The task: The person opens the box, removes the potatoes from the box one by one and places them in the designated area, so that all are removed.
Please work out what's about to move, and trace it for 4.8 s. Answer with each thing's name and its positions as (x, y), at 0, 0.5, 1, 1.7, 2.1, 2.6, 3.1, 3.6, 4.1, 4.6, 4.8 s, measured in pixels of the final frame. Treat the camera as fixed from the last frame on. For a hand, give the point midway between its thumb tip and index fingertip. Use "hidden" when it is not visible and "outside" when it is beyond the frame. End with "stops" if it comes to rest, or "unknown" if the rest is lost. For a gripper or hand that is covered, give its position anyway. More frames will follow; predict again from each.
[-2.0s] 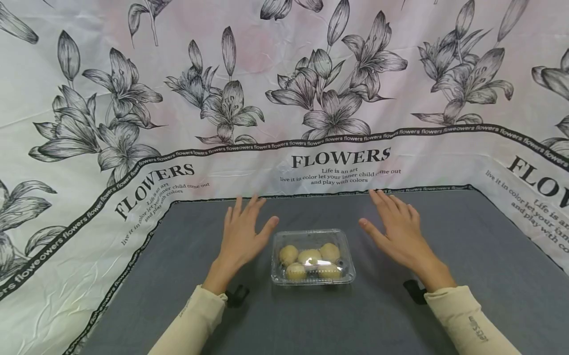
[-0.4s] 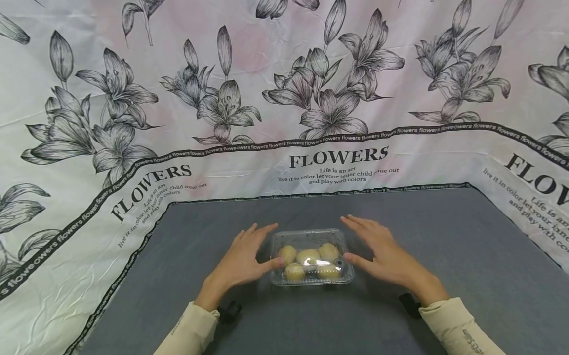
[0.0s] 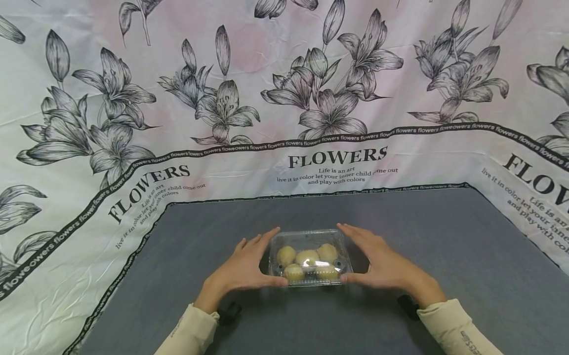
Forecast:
clear plastic clamshell box: (310, 258) (310, 259) (311, 255) (309, 247) stops
small yellow potato: (327, 272) (327, 273) (327, 269) (326, 259) stops
small yellow potato: (327, 253) (327, 253) (327, 251) (327, 241) stops

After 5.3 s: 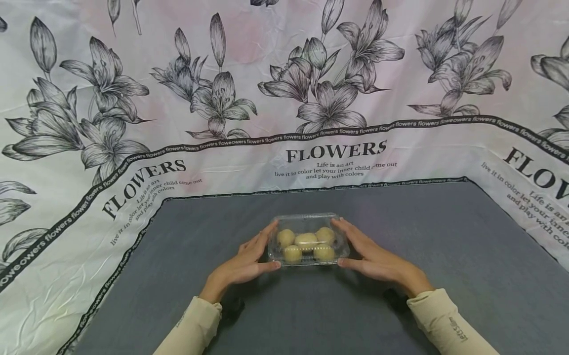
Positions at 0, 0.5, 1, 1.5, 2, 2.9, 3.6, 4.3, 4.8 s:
right hand: (337, 238) (338, 237) (338, 232) (337, 229) (337, 224) (338, 214) (338, 205) (338, 200) (338, 199)

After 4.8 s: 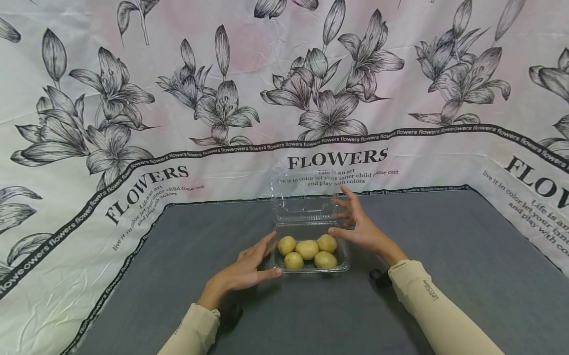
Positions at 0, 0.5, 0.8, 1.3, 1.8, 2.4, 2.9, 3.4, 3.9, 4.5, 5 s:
right hand: (340, 206) (340, 208) (340, 211) (341, 213) (343, 218) (337, 230) (333, 243) (331, 249) (328, 254) (326, 254) (324, 257)

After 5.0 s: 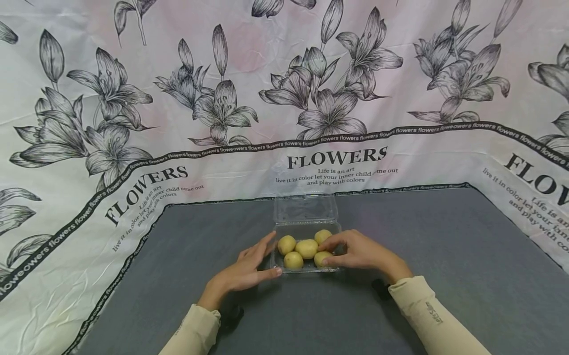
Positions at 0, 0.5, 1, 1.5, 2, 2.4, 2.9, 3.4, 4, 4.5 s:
small yellow potato: (324, 259) (324, 260) (324, 260) (325, 260) (325, 260) (325, 259) (326, 257) (326, 255) (329, 250) (332, 246)
right hand: (323, 256) (323, 257) (324, 257) (324, 258) (324, 257) (324, 256) (325, 255) (326, 252) (329, 245) (332, 242)

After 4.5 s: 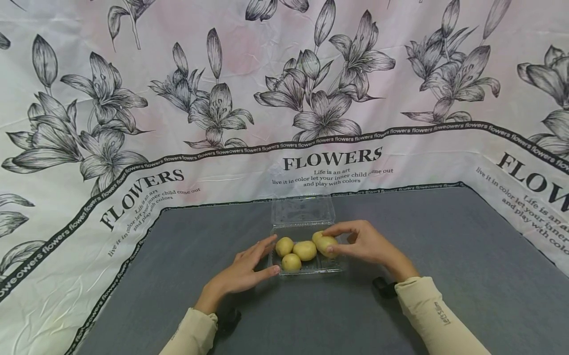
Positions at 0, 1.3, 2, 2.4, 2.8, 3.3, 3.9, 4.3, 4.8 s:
small yellow potato: (328, 247) (346, 232) (355, 230) (363, 230) (364, 233) (364, 239) stops
right hand: (328, 242) (348, 228) (356, 227) (363, 226) (365, 228) (364, 235) (364, 238) stops

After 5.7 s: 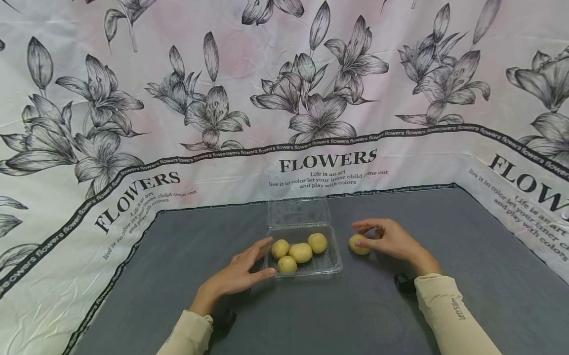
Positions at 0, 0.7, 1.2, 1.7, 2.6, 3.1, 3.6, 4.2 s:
right hand: (357, 233) (356, 230) (350, 230) (338, 235) (322, 245) (319, 246) stops

